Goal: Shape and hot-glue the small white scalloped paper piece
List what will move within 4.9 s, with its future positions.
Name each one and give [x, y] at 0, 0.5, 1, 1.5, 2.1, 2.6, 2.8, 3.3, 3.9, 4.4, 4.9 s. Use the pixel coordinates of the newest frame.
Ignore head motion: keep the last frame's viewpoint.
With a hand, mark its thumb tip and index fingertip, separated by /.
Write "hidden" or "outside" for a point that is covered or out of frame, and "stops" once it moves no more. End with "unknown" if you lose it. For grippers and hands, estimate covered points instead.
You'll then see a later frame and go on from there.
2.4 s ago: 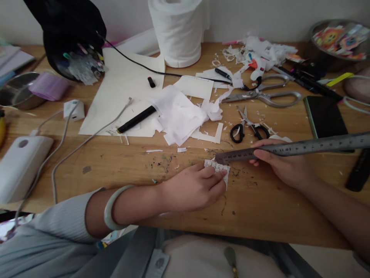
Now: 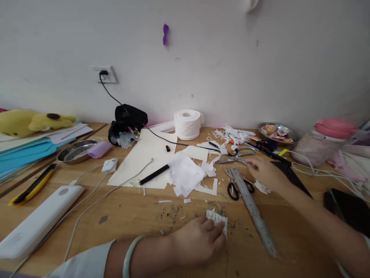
white hot glue gun: [233, 143] [233, 141] [241, 156] [240, 172] [249, 164] [250, 168] [239, 180] [232, 189] stops
torn white tissue scrap: hidden hidden [200, 150] [201, 177] [207, 172] [151, 136] [151, 162] stops
left hand: [220, 246]/[219, 236] [218, 244]/[219, 237] [217, 242]/[218, 238] [216, 229]/[213, 227] [209, 178]/[207, 179] [164, 146]/[164, 145] [180, 188]/[182, 189] [224, 246]/[222, 231] [228, 243]/[223, 231] stops
right hand: [250, 165]/[243, 164] [229, 139]/[235, 142] [233, 165]/[235, 161] [239, 177]/[243, 175] [240, 171]/[247, 168] [241, 176]/[246, 169] [238, 183]/[240, 179] [232, 187]/[236, 188] stops

